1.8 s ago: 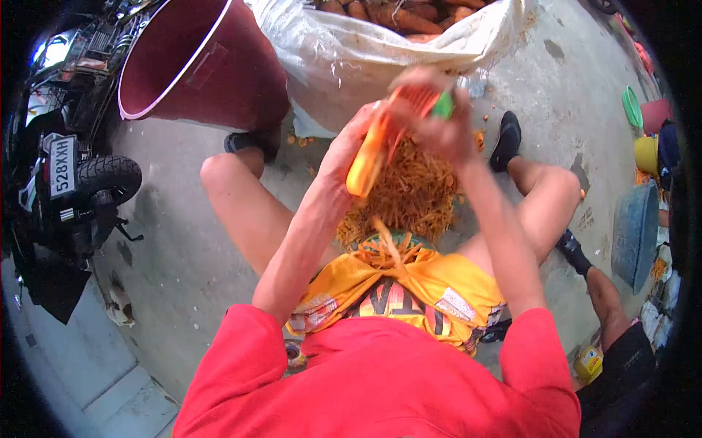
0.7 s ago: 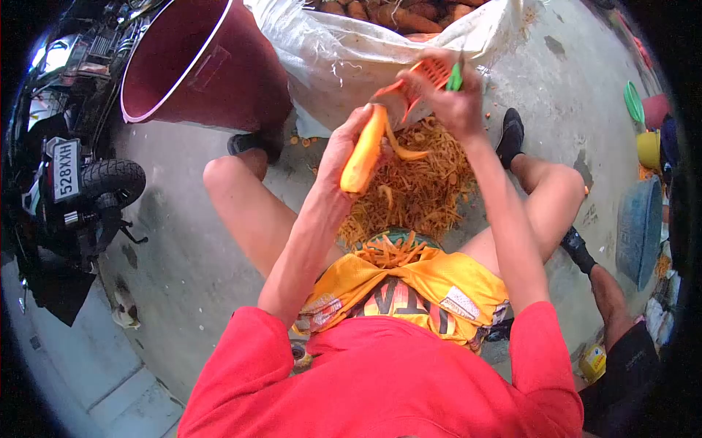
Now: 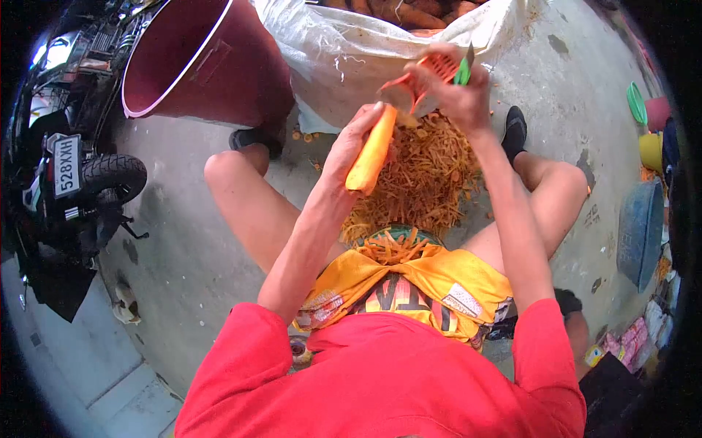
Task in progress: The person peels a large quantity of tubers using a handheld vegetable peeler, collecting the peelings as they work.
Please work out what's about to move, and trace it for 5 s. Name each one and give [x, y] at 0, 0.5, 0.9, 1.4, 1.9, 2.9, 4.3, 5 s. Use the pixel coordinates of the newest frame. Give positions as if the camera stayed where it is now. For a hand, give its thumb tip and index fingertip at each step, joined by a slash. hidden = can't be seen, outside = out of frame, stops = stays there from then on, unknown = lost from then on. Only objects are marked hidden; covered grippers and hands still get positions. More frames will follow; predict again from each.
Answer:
slender carrot: [372, 150] [375, 144] [376, 147] [384, 165] [394, 117] [398, 132] [388, 123] hidden
orange plastic peeler: [422, 80] [428, 85] [433, 78] [419, 106] [476, 102] [430, 157] [446, 147] [478, 150]
green-handled knife: [465, 68] [475, 70] [481, 61] [446, 85] [491, 74] [421, 125] [442, 107] [463, 104]
left hand: [374, 106]/[387, 112] [378, 102]/[392, 101] [378, 101]/[393, 108] [388, 116]/[411, 129] [378, 120]/[379, 105] [410, 152]/[406, 143] [401, 136]/[389, 127] outside
right hand: [412, 71]/[424, 60] [408, 81]/[415, 65] [422, 68]/[429, 57] [405, 102]/[410, 88] [469, 88]/[477, 75] [433, 136]/[435, 127] [440, 130]/[447, 120] [463, 127]/[478, 121]

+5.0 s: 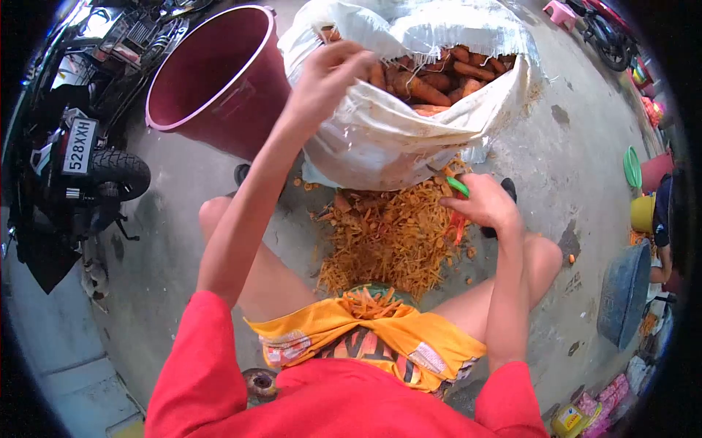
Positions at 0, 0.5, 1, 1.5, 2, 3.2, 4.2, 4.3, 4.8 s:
thick carrot: hidden [433, 89] [343, 104] [396, 204] [388, 203] [394, 209] [373, 184] [361, 186] [379, 200]
orange plastic peeler: [457, 223] [468, 217] [446, 216] [418, 237] [424, 231] [444, 225] [431, 220] [425, 217] [407, 231]
green-handled knife: [451, 181] [458, 173] [453, 176] [406, 203] [421, 193] [441, 185] [434, 181] [429, 182] [406, 196]
left hand: [373, 57]/[374, 57] [422, 84]/[438, 71] [324, 104]/[342, 105] [404, 218]/[403, 220] [397, 216]/[395, 218] [395, 213]/[394, 228] [365, 181]/[363, 175] [340, 166]/[352, 164] [392, 204]/[377, 195]
right hand: [446, 202]/[462, 196] [459, 194]/[472, 186] [442, 193]/[455, 182] [422, 214]/[425, 203] [429, 206]/[432, 198] [450, 204]/[453, 197] [432, 198]/[441, 191] [423, 200]/[433, 192] [404, 212]/[408, 202]

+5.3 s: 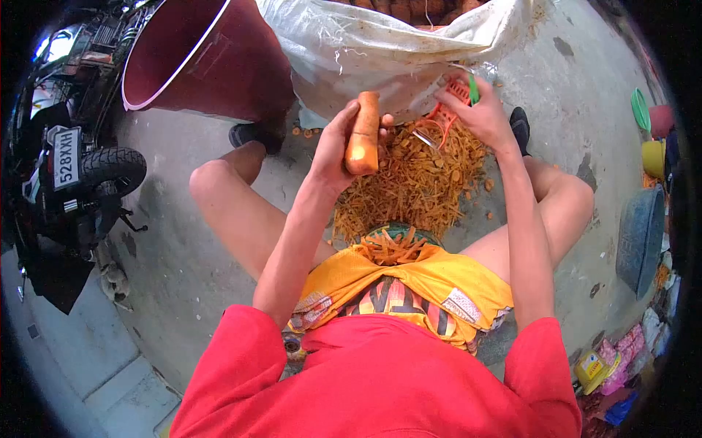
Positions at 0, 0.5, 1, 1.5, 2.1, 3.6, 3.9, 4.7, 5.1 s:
thick carrot: [364, 134] [372, 148] [380, 147] [374, 156] [377, 143] [380, 152] [381, 142] [383, 144] [387, 157]
orange plastic peeler: [444, 112] [395, 136] [443, 78] [400, 136] [438, 90] [407, 123] [417, 116] [412, 123] [429, 106]
green-handled knife: [472, 85] [432, 106] [474, 67] [441, 114] [480, 76] [447, 108] [461, 98] [447, 104] [470, 90]
left hand: [355, 101]/[372, 98] [373, 106]/[398, 110] [376, 108]/[395, 110] [378, 103]/[395, 102] [377, 104]/[396, 109] [380, 96]/[402, 103] [385, 100]/[402, 103] [379, 106]/[400, 107] [387, 115]/[411, 119]
right hand: [436, 100]/[444, 90] [388, 132]/[391, 104] [427, 65]/[435, 55] [393, 126]/[400, 112] [425, 75]/[434, 63] [407, 93]/[414, 78] [409, 100]/[416, 84] [401, 124]/[406, 100] [409, 117]/[414, 99]

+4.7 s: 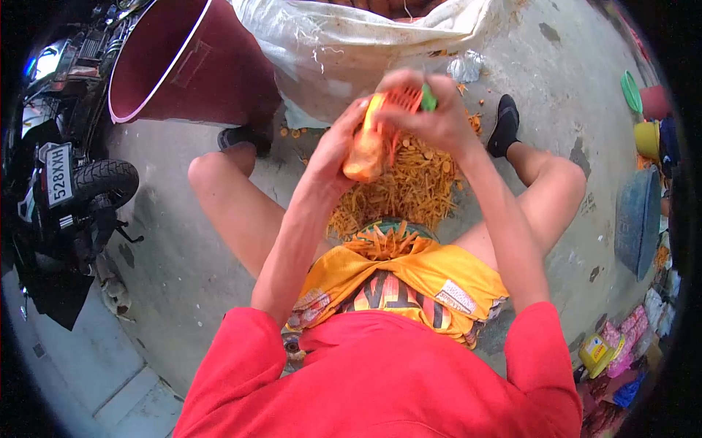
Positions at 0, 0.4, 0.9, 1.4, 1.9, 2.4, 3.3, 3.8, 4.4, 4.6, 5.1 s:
thick carrot: [366, 140] [371, 154] [373, 148] [364, 151] [362, 143] [357, 134] [363, 149] [375, 145] [377, 150] [370, 147] [349, 96]
orange plastic peeler: [393, 118] [408, 99] [437, 68] [380, 139] [427, 70] [404, 96] [394, 109] [446, 58] [436, 65] [433, 68] [460, 89]
green-handled knife: [428, 96] [450, 81] [482, 57] [426, 121] [466, 57] [456, 77] [438, 91] [493, 46] [480, 49] [478, 57] [474, 61]
left hand: [360, 103]/[382, 103] [367, 112]/[393, 114] [369, 105]/[391, 104] [360, 94]/[381, 93] [363, 105]/[381, 108] [358, 94]/[379, 99] [364, 97]/[384, 100] [370, 97]/[388, 99] [375, 102]/[394, 106] [365, 100]/[391, 106] [330, 94]/[332, 79]
right hand: [382, 119]/[385, 95] [389, 112]/[393, 93] [422, 60]/[430, 48] [381, 104]/[383, 87] [407, 71]/[416, 51] [384, 92]/[399, 64] [388, 91]/[393, 76] [434, 49]/[438, 37] [426, 55]/[432, 41] [425, 55]/[432, 43] [449, 74]/[457, 66]

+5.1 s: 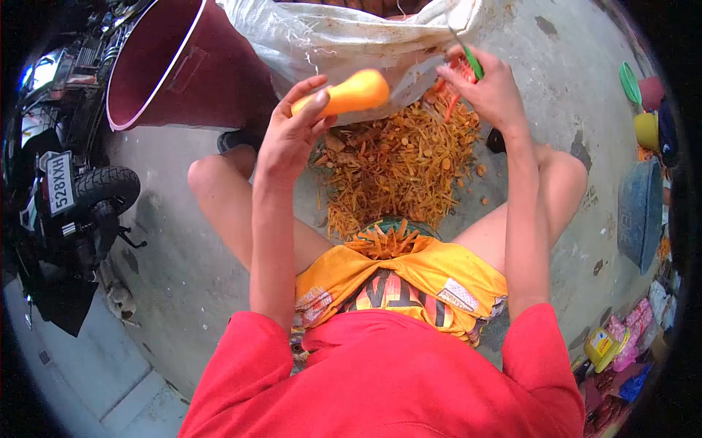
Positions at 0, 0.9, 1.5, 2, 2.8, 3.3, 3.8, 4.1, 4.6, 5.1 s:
thick carrot: [343, 96] [368, 112] [362, 116] [350, 120] [364, 104] [370, 106] [367, 109] [360, 108] [365, 102] [345, 100]
orange plastic peeler: [455, 85] [403, 147] [408, 149] [421, 150] [401, 174] [402, 155] [420, 129] [399, 165] [407, 133] [409, 158]
green-handled knife: [468, 56] [395, 103] [394, 117] [405, 106] [392, 121] [380, 107] [412, 82] [379, 121] [386, 89] [415, 107]
left hand: [323, 95]/[326, 80] [382, 129]/[376, 118] [383, 135]/[363, 119] [322, 93]/[358, 100] [382, 141]/[362, 78] [398, 147]/[369, 79] [386, 155]/[367, 78] [384, 155]/[355, 78] [382, 131]/[363, 85] [360, 146]/[334, 62]
right hand: [444, 71]/[451, 62] [397, 113]/[404, 109] [398, 124]/[400, 117] [409, 116]/[412, 110] [382, 143]/[392, 135] [396, 122]/[398, 115] [414, 97]/[423, 94] [382, 134]/[389, 128] [411, 98]/[409, 92] [398, 126]/[406, 118]

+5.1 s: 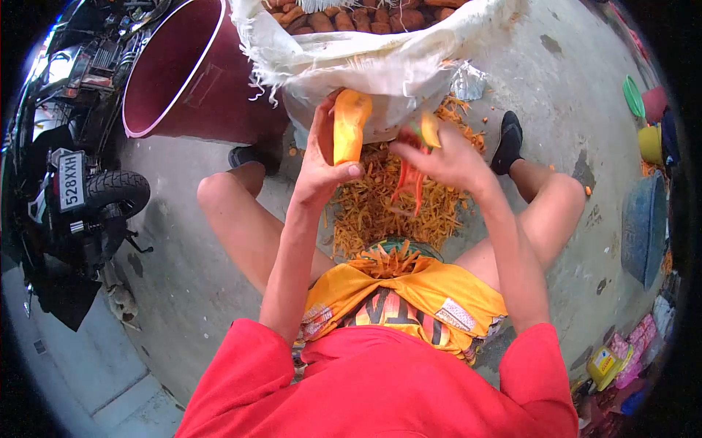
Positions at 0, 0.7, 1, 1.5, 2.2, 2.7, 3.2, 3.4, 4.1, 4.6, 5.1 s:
thick carrot: [350, 127] [366, 130] [341, 158] [157, 74] hidden hidden hidden hidden hidden hidden hidden
rough, irregular carrot: hidden hidden hidden hidden hidden outside outside [341, 54] [383, 135] [394, 141] [387, 139]
orange plastic peeler: [410, 182] [403, 164] [445, 157] [452, 178] [459, 130] [463, 125] [468, 120] [465, 126] [446, 152] [435, 167] [436, 186]
green-handled knife: [417, 132] [386, 118] [432, 111] [431, 139] [427, 99] [425, 97] [448, 91] [453, 96] [403, 156] [416, 128] [400, 149]
left hand: [362, 171]/[341, 89] [385, 170]/[360, 104] [331, 219]/[350, 112] [149, 83]/[170, 72] outside outside outside [350, 63]/[357, 44] [414, 163]/[410, 152] [407, 170]/[401, 159] [392, 166]/[384, 153]
right hand: [400, 151]/[408, 144] [404, 130]/[407, 128] [439, 131]/[453, 126] [430, 162]/[454, 148] [463, 114]/[454, 103] [460, 111]/[447, 99] [478, 111]/[470, 100] [473, 111]/[467, 98] [425, 171]/[422, 156] [430, 139]/[432, 136] [429, 159]/[425, 150]

